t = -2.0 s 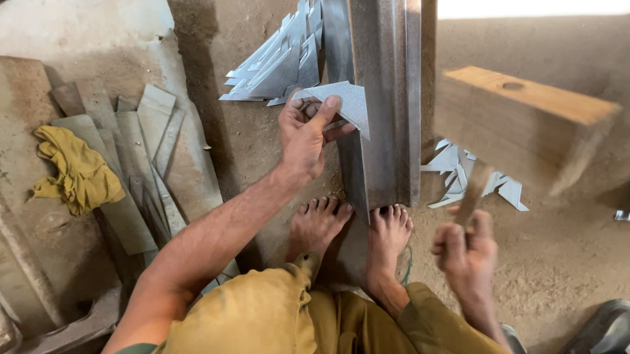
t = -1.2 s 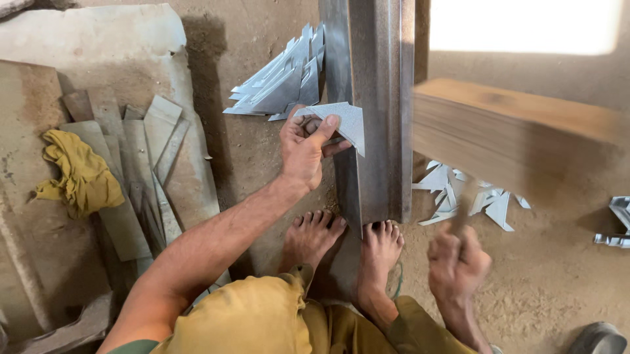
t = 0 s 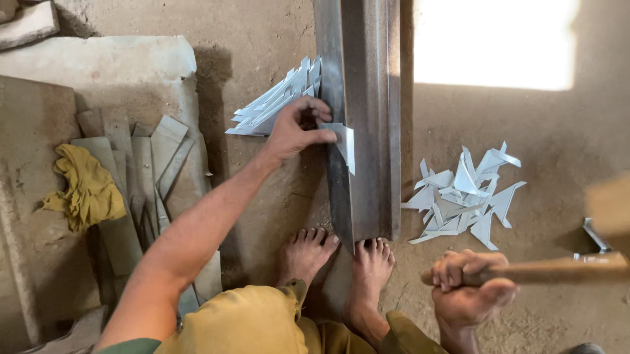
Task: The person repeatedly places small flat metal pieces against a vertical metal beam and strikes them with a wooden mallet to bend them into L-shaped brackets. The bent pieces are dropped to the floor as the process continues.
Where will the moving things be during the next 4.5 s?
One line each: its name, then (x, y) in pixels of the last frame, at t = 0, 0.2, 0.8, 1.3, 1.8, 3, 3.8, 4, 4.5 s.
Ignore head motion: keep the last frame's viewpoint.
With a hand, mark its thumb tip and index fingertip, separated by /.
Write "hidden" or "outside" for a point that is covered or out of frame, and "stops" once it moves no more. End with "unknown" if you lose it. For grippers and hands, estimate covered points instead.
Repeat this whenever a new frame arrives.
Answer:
wooden mallet: (610, 231) (398, 153) (447, 135) (452, 147) (430, 136) (393, 169) (430, 163) (472, 176) (451, 154)
triangular sheet metal piece: (342, 141) (341, 140) (394, 142) (381, 137) (381, 137) hidden hidden hidden hidden
triangular sheet metal piece: hidden hidden hidden hidden hidden hidden (296, 120) (340, 157) (339, 158)
left hand: (346, 135)/(338, 107) (345, 144)/(330, 124) (376, 142)/(391, 128) (356, 164)/(362, 157) (357, 163)/(364, 150) (271, 123)/(274, 109) (292, 131)/(292, 117) (336, 157)/(340, 138) (339, 156)/(339, 145)
right hand: (498, 280)/(461, 269) (406, 238)/(398, 250) (432, 204)/(426, 195) (427, 227)/(434, 210) (420, 224)/(429, 209) (391, 239)/(398, 224) (422, 248)/(421, 232) (423, 254)/(418, 242) (428, 246)/(417, 244)

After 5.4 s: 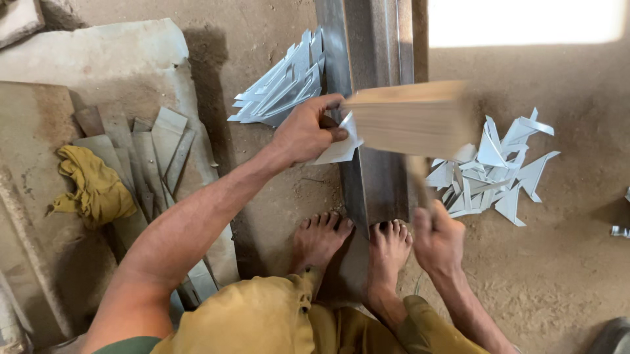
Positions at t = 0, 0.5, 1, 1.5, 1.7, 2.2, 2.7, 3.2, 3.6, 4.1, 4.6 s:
wooden mallet: (411, 123) (574, 144) (538, 167) (489, 144) (509, 112) (447, 114) (442, 134) (438, 141) (478, 136) (426, 139) (546, 185)
triangular sheet metal piece: (344, 144) (347, 134) (347, 127) (364, 122) (402, 107) (388, 105) (372, 122) (353, 142) (347, 113) stops
left hand: (347, 133)/(347, 121) (343, 138)/(341, 128) (349, 132)/(334, 119) (370, 155)/(359, 143) (392, 85)/(395, 65) (384, 95)/(375, 88) (378, 135)/(387, 132) (350, 140)/(348, 137) (331, 107)/(339, 108) stops
right hand: (430, 216)/(429, 222) (462, 232)/(437, 229) (432, 233)/(417, 229) (441, 222)/(435, 220) (468, 221)/(479, 200) (436, 218)/(446, 196) (443, 210)/(473, 189) (428, 190)/(448, 174) (454, 224)/(453, 221) (425, 211)/(428, 212) (435, 213)/(435, 188)

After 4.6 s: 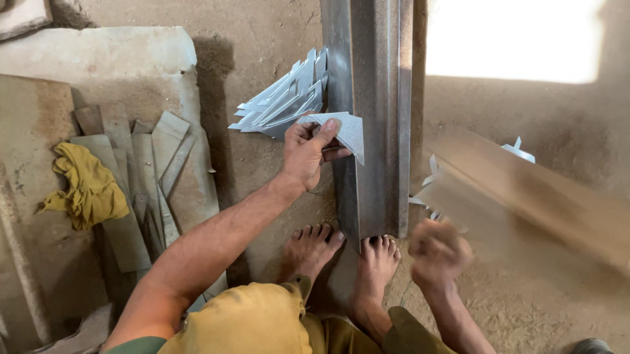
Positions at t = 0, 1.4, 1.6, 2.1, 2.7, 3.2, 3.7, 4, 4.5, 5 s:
wooden mallet: (527, 211) (400, 139) (462, 135) (443, 140) (451, 138) (423, 170) (464, 155) (448, 142) (450, 139) (405, 143)
triangular sheet metal piece: (346, 132) (340, 122) (349, 127) (390, 145) (393, 138) hidden hidden hidden hidden hidden
left hand: (333, 121)/(338, 122) (346, 136)/(331, 113) (354, 134)/(345, 112) (366, 168)/(373, 157) (365, 166)/(370, 156) (296, 133)/(299, 112) (336, 152)/(337, 135) (342, 155)/(347, 136) stops
right hand: (423, 231)/(425, 207) (412, 213)/(395, 232) (425, 211)/(409, 220) (439, 223)/(438, 208) (443, 219)/(445, 205) (414, 240)/(417, 223) (426, 241)/(427, 232) (428, 239)/(420, 238) (427, 227)/(427, 235) (424, 238)/(420, 241)

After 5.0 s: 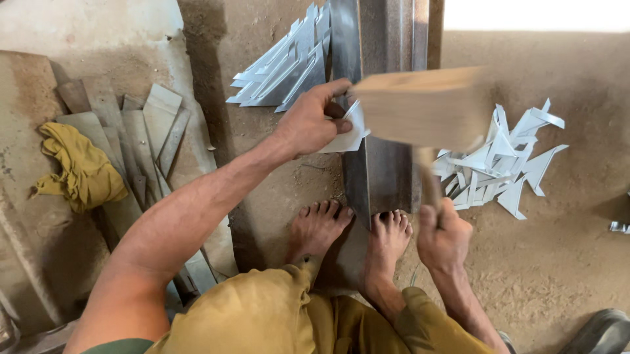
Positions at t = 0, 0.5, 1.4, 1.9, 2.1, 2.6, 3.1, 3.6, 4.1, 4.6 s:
wooden mallet: (418, 110) (575, 154) (517, 128) (464, 94) (522, 118) (458, 114) (459, 121) (519, 131) (459, 133) (600, 189)
triangular sheet metal piece: (349, 133) (356, 121) (363, 120) (388, 92) (399, 95) (411, 103) (377, 160) (352, 98) stops
left hand: (348, 125)/(353, 106) (351, 129)/(347, 114) (371, 154)/(356, 145) (387, 73)/(384, 77) (393, 81)/(379, 70) (396, 80)/(403, 82) (381, 150)/(376, 141) (339, 89)/(336, 86) stops
right hand: (438, 213)/(434, 216) (457, 223)/(436, 219) (449, 214)/(439, 213) (451, 211)/(463, 187) (454, 212)/(473, 191) (455, 202)/(481, 180) (427, 187)/(443, 180) (459, 223)/(456, 220) (438, 214)/(437, 221) (498, 232)/(467, 223)

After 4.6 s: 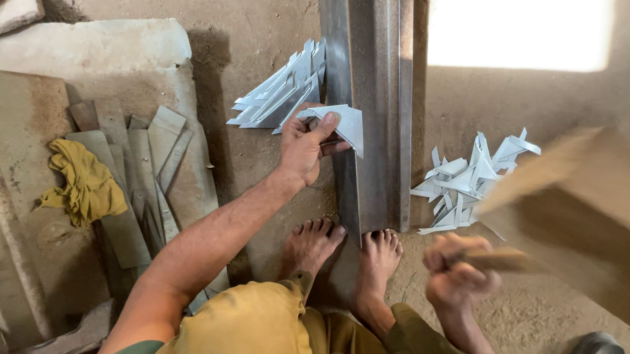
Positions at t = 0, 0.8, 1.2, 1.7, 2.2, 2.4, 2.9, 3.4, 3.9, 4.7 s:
wooden mallet: (571, 211) (462, 113) (559, 217) (530, 142) (485, 118) (506, 149) (495, 155) (473, 139) (401, 159) (436, 142)
triangular sheet metal piece: (345, 124) (345, 121) (348, 127) (346, 126) (411, 121) (398, 132) (394, 133) (397, 129) hidden hidden
left hand: (333, 115)/(331, 114) (338, 108)/(337, 107) (352, 127)/(337, 100) (351, 133)/(334, 106) (392, 146)/(401, 130) (370, 161)/(379, 146) (364, 163)/(369, 153) (375, 160)/(379, 149) (297, 111)/(299, 94) (345, 151)/(346, 134)
right hand: (481, 251)/(454, 243) (427, 206)/(411, 224) (453, 254)/(426, 243) (422, 217)/(402, 230) (453, 218)/(458, 200) (446, 227)/(450, 207) (446, 228)/(452, 212) (450, 228)/(452, 215) (403, 236)/(406, 220) (421, 230)/(413, 231)

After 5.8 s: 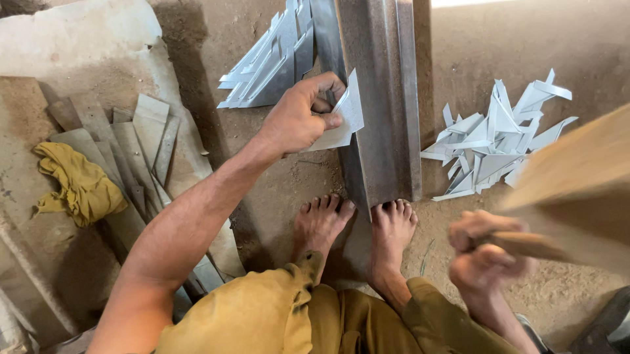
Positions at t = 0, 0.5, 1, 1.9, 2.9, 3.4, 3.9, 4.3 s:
wooden mallet: (576, 197) (400, 106) (571, 136) (511, 100) (548, 94) (463, 97) (461, 104) (458, 102)
triangular sheet metal piece: (345, 116) (336, 130) (345, 113) (353, 112) (390, 86) (394, 83) (374, 193) (341, 91)
left hand: (341, 120)/(341, 105) (338, 120)/(337, 103) (339, 122)/(332, 109) (366, 154)/(345, 139) (388, 71)/(385, 58) (396, 61)/(387, 49) (378, 200)/(381, 190) (315, 83)/(313, 82)
right hand: (498, 248)/(475, 228) (416, 200)/(424, 208) (462, 212)/(433, 210) (447, 198)/(435, 201) (467, 203)/(483, 180) (451, 195)/(469, 175) (396, 211)/(395, 212) (453, 186)/(473, 174)

